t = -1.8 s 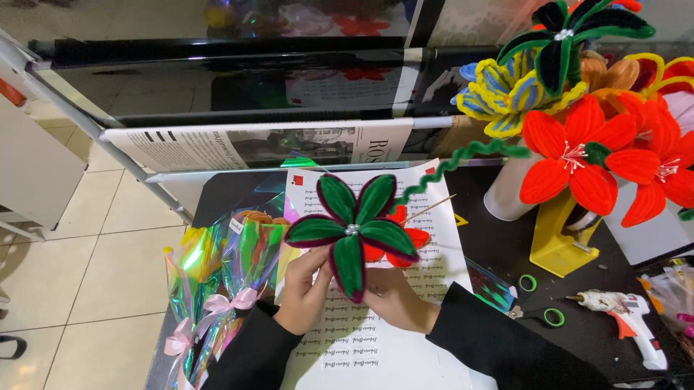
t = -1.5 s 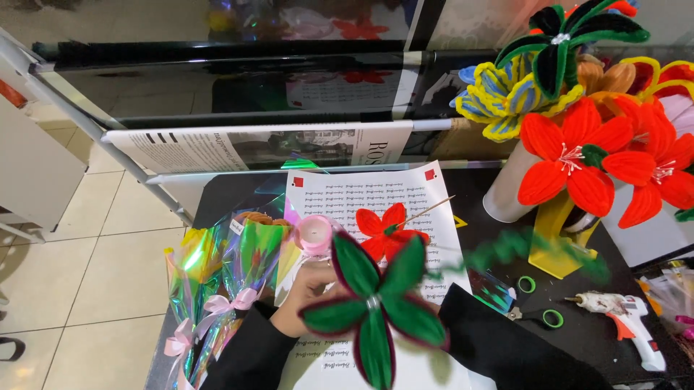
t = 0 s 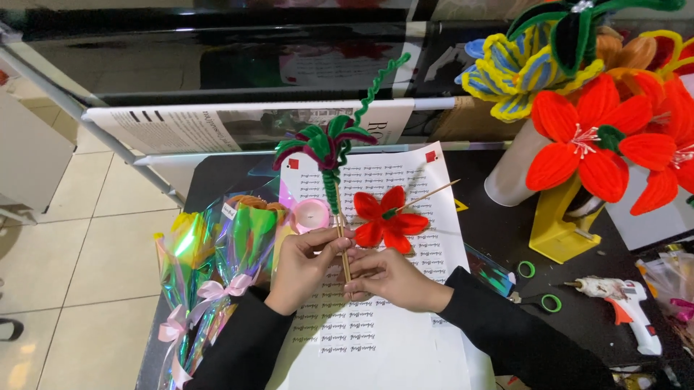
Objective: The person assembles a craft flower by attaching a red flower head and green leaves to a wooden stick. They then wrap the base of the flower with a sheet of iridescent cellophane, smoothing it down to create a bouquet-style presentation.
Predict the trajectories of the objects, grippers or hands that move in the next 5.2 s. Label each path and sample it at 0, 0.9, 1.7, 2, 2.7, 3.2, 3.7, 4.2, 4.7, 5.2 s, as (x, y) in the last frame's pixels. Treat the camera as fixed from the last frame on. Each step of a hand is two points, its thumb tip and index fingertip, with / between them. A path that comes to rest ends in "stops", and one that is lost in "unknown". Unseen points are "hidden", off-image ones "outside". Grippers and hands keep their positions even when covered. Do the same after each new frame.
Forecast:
green and maroon pipe-cleaner flower on a stick: (329, 163) (298, 219) (254, 237) (268, 238) (271, 239) (276, 238) (333, 235) (287, 240) (348, 229) (352, 229)
left hand: (347, 239)/(349, 229) (344, 308)/(348, 327) (310, 322)/(315, 319) (320, 319)/(324, 315) (321, 321)/(326, 314) (326, 318)/(331, 312) (355, 320)/(362, 306) (345, 315)/(350, 297) (366, 318)/(372, 303) (367, 316)/(372, 303)
right hand: (345, 291)/(339, 275) (435, 355)/(423, 336) (581, 221)/(581, 231) (595, 208)/(595, 226) (579, 241)/(569, 255) (564, 256)/(563, 269) (428, 343)/(425, 341) (387, 349)/(384, 347) (377, 366)/(381, 371) (368, 354)/(365, 349)

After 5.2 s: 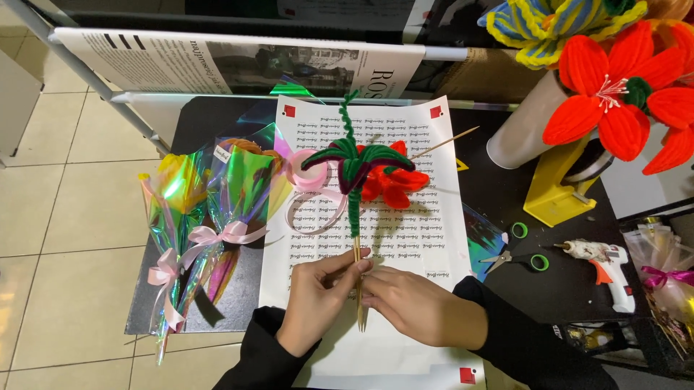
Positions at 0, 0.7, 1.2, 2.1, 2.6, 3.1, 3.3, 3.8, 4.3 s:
green and maroon pipe-cleaner flower on a stick: (354, 179) (355, 179) (282, 176) (277, 207) (337, 187) (339, 192) (322, 189) (304, 198) (293, 223)
left hand: (365, 265)/(370, 254) (367, 264)/(374, 252) (349, 258)/(354, 245) (360, 267)/(366, 266) (379, 290)/(389, 295) (384, 296)/(389, 307) (373, 289)/(382, 290) (370, 283)/(378, 279) (365, 279)/(372, 277)
right hand: (364, 301)/(360, 298) (367, 295)/(368, 293) (386, 309)/(390, 300) (379, 285)/(371, 279) (385, 332)/(392, 337) (391, 328)/(389, 359) (403, 307)/(381, 319) (415, 295)/(382, 284) (384, 298)/(380, 290)

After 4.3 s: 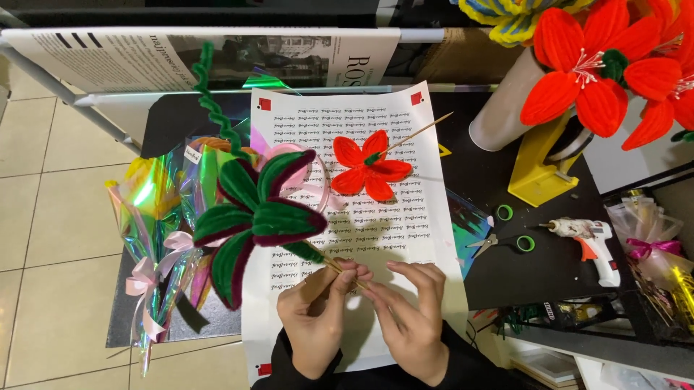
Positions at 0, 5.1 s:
green and maroon pipe-cleaner flower on a stick: (271, 222) (251, 225)
left hand: (349, 274)/(357, 272) (303, 304)/(310, 293)
right hand: (370, 292)/(366, 284) (531, 233)/(509, 218)

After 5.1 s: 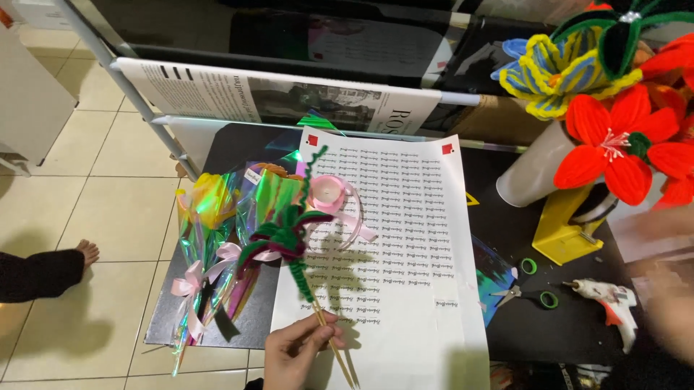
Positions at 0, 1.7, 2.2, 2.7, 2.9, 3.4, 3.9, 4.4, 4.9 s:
green and maroon pipe-cleaner flower on a stick: (291, 247) hidden hidden (157, 290) (152, 287) (328, 239) (376, 218) (482, 262) (404, 257)
pink ribbon roll: (326, 193) (593, 258) (503, 228) (512, 223) stops
white printed label sheet: (380, 260) (380, 260) (380, 260) (380, 260) (380, 260) (380, 260) (380, 260) (387, 250) (395, 248)
right hand: (560, 286)/(540, 270) (565, 261)/(582, 262) (515, 241)/(501, 219) (502, 288)/(489, 259) (486, 375)/(471, 349) (373, 363)/(358, 342) (401, 340)/(394, 329) (524, 337)/(511, 339) outside/(450, 364)

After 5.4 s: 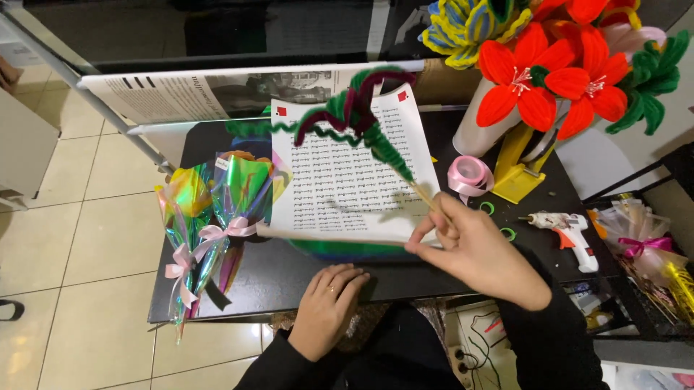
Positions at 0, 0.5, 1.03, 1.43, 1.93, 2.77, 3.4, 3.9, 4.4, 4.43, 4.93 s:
green and maroon pipe-cleaner flower on a stick: (361, 119) (377, 97) (422, 45) (454, 29) (452, 22) (406, 79) (452, 136) (358, 190) (462, 184) (471, 182) (506, 178)
white printed label sheet: (347, 184) (348, 180) (353, 160) (355, 154) (357, 154) (351, 170) (366, 199) (363, 204) (361, 212) stops
iridescent cellophane sheet: (347, 250) (375, 265) (376, 265) (383, 284) (372, 279) (398, 310) (333, 302) (275, 293) (212, 282) (208, 281) (321, 251)
orange flower bouquet wrapped in cellophane: (236, 203) (236, 203) (236, 203) (245, 231) (240, 241) (227, 222) stops
left hand: (357, 294)/(365, 273) (373, 295)/(387, 280) (348, 304)/(348, 308) (374, 381)/(389, 376) (302, 299)/(314, 281) outside (274, 287)/(269, 288) unknown
right hand: (410, 247)/(430, 217) (421, 223)/(456, 215) (429, 174)/(464, 173) (444, 159)/(482, 165) (441, 163)/(489, 166) (426, 215)/(461, 202) (471, 266)/(515, 254) (412, 297)/(421, 283) (507, 275)/(484, 275) (518, 274)/(494, 277) (558, 264)/(531, 267)

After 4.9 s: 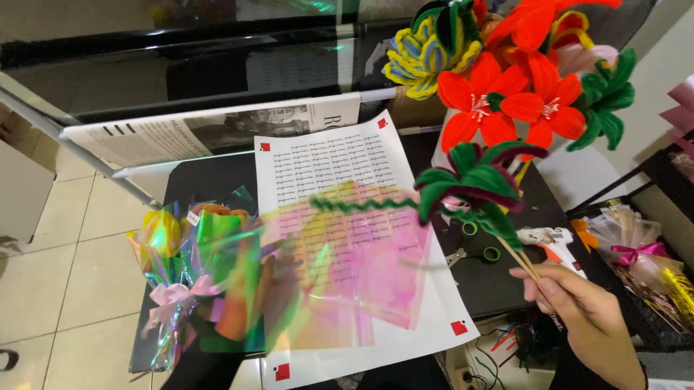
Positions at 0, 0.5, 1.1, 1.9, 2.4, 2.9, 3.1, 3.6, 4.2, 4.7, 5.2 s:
green and maroon pipe-cleaner flower on a stick: (477, 195) (253, 148) (254, 93) (263, 67) stops
iridescent cellophane sheet: (309, 276) (338, 277) (346, 274) (338, 270) (333, 267) (300, 266) (298, 270) (296, 267) (302, 286) (227, 266) (235, 269)
left hand: (268, 255)/(262, 238) (294, 295)/(283, 254) (294, 297)/(300, 274) unknown
right hand: (541, 278)/(516, 282) (341, 171)/(335, 176) (287, 136)/(282, 136) (276, 134)/(280, 118) (281, 140)/(287, 123) (353, 188)/(345, 175) (374, 235)/(358, 191) (363, 304)/(337, 288) (366, 288)/(391, 327) (353, 247)/(332, 241) (308, 257)/(285, 264)

